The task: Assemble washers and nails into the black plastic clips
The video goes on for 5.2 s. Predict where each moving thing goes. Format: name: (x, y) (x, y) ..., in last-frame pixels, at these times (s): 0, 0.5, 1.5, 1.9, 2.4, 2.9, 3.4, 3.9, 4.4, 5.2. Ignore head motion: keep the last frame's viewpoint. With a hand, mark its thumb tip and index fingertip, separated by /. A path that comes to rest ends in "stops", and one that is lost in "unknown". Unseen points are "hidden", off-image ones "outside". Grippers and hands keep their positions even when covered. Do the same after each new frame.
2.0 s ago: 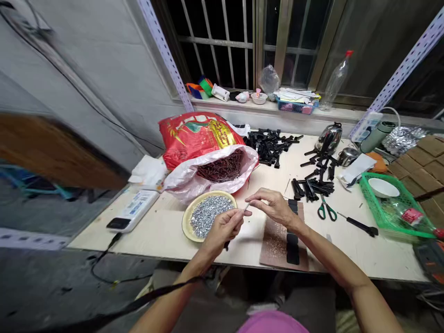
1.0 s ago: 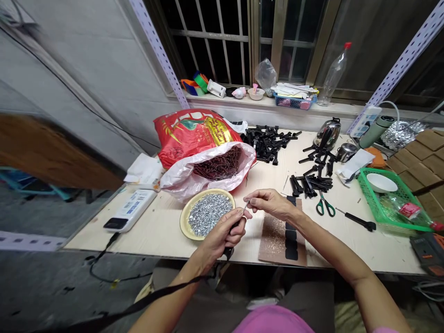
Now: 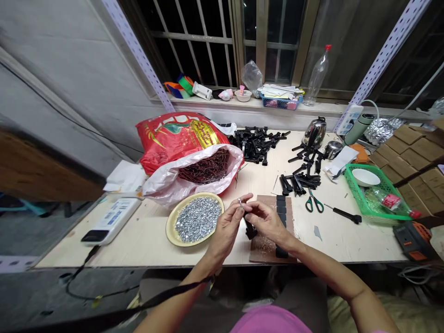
green-handled scissors: (313, 201) (313, 201) (313, 201) (313, 201) (313, 201) (313, 201) (313, 201) (313, 201) (311, 205) (317, 218)
black plastic clip: (250, 228) (264, 221) (279, 231) hidden hidden hidden hidden hidden (271, 233) hidden
thin metal nail: (241, 203) (263, 212) (272, 202) (287, 208) (281, 236) (285, 215) (281, 225) (284, 212) (270, 200) (279, 205)
left hand: (244, 208)/(249, 212) (265, 217)/(265, 221) (277, 207)/(278, 208) (279, 220)/(280, 213) (262, 227)/(263, 210) (262, 227)/(263, 210) (262, 226)/(264, 210) (269, 220)/(270, 215) (277, 203)/(274, 208) (281, 207)/(282, 208)
right hand: (245, 214)/(241, 209) (270, 212)/(260, 208) (272, 218)/(267, 213) (294, 211)/(291, 213) (290, 222)/(288, 226) (291, 217)/(291, 223) (291, 217)/(291, 221) (290, 213)/(290, 219) (306, 201)/(305, 202) (318, 224)/(310, 202)

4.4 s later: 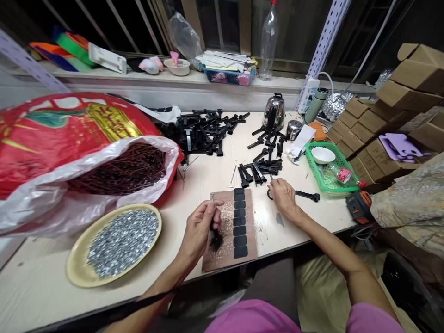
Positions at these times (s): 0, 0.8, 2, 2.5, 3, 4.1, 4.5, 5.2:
green-handled scissors: (273, 191) (274, 206) (240, 218) (241, 222) (236, 219) (233, 215) (231, 220) (268, 201)
thin metal nail: (213, 199) (226, 202) (228, 204) (228, 206) (223, 208) (222, 207) (222, 207) (220, 213)
left hand: (219, 202)/(222, 206) (226, 205)/(233, 204) (227, 208)/(233, 207) (228, 209)/(233, 208) (225, 211)/(230, 212) (225, 210)/(229, 213) (224, 210)/(228, 207) (222, 214)/(225, 214)
right hand: (267, 187)/(267, 188) (274, 213)/(269, 189) (236, 232)/(235, 210) (234, 233)/(233, 213) (235, 235)/(232, 212) (240, 225)/(233, 207) (234, 230)/(230, 212) (276, 208)/(270, 197)

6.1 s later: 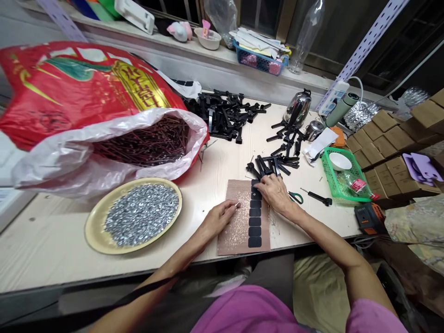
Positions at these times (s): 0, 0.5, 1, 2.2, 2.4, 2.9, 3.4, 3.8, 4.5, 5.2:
black plastic clip: hidden hidden hidden (208, 247) (206, 247) (202, 247) (204, 247) (195, 250) (182, 254) (168, 258)
thin metal nail: (237, 203) (237, 202) (243, 201) (242, 206) (241, 208) (240, 207) (239, 206) (235, 210) (229, 204) (208, 209)
left hand: (238, 205)/(241, 207) (241, 204)/(242, 206) (245, 205)/(246, 203) (242, 210)/(248, 207) (243, 212)/(248, 212) (240, 211)/(247, 211) (238, 210)/(246, 207) (237, 212)/(244, 211) (229, 209)/(236, 210) (206, 211)/(221, 217)
right hand: (256, 189)/(254, 188) (257, 196)/(254, 201) (247, 197)/(248, 196) (243, 204)/(240, 206) (242, 207)/(240, 208) (243, 205)/(237, 205) (240, 203)/(237, 206) (238, 207)/(235, 211) (232, 203)/(229, 204) (211, 206)/(208, 209)

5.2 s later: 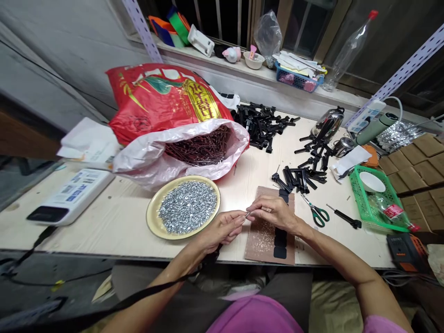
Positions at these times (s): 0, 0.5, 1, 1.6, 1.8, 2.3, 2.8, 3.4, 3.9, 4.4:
black plastic clip: (213, 254) (217, 250) (222, 247) (270, 229) hidden hidden hidden hidden hidden hidden
thin metal nail: (247, 215) (247, 212) (253, 209) (270, 202) (285, 207) (283, 209) (278, 243) (286, 217) hidden hidden
left hand: (249, 216)/(254, 223) (246, 214)/(253, 217) (253, 214)/(257, 218) (275, 207)/(275, 208) (281, 211)/(282, 209) (267, 217)/(264, 198) (264, 216)/(264, 196) (265, 216)/(265, 197) (266, 216)/(267, 199) (280, 185)/(284, 187)
right hand: (251, 212)/(246, 214) (248, 211)/(247, 212) (253, 208)/(252, 210) (273, 214)/(261, 209) (289, 209)/(284, 213) (289, 216)/(287, 220) (288, 224)/(284, 227) (293, 220)/(293, 226) (261, 271)/(251, 290) (292, 177)/(291, 178)

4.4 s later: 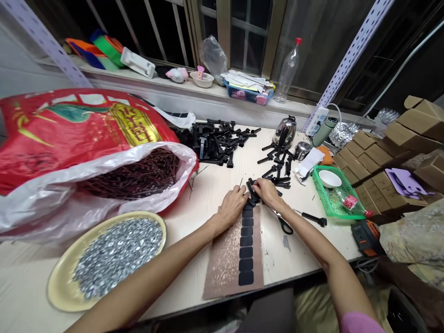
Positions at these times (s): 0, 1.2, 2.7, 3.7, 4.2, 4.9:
bunch of black plastic clips: (252, 192) (233, 197) (198, 213) hidden hidden hidden
thin metal nail: hidden hidden hidden (222, 181) (230, 179) (199, 195)
left hand: (243, 198)/(248, 199) (234, 211)/(234, 198) (220, 212)/(217, 207) unknown
right hand: (254, 187)/(254, 188) (228, 210)/(237, 204) (223, 219)/(219, 220) (222, 184)/(227, 182) (231, 183)/(233, 185) (199, 187)/(200, 177)

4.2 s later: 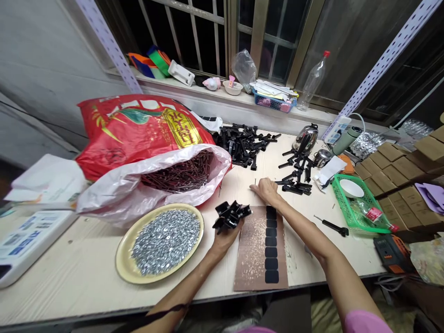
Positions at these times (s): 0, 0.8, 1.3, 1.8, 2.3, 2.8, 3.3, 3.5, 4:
thin metal nail: (255, 182) (239, 196) hidden hidden hidden hidden hidden hidden hidden
thin metal nail: hidden hidden (231, 173) (247, 161) (237, 191) (234, 194) hidden hidden hidden
thin metal nail: hidden hidden hidden hidden hidden hidden (226, 184) (239, 187) (243, 196)
right hand: (255, 186)/(257, 188) (240, 188)/(240, 179) (235, 176)/(232, 177) (248, 169)/(241, 161) (236, 186)/(239, 178) (237, 190)/(235, 187) (227, 186)/(227, 187) (248, 180)/(246, 183) (253, 188)/(248, 193)

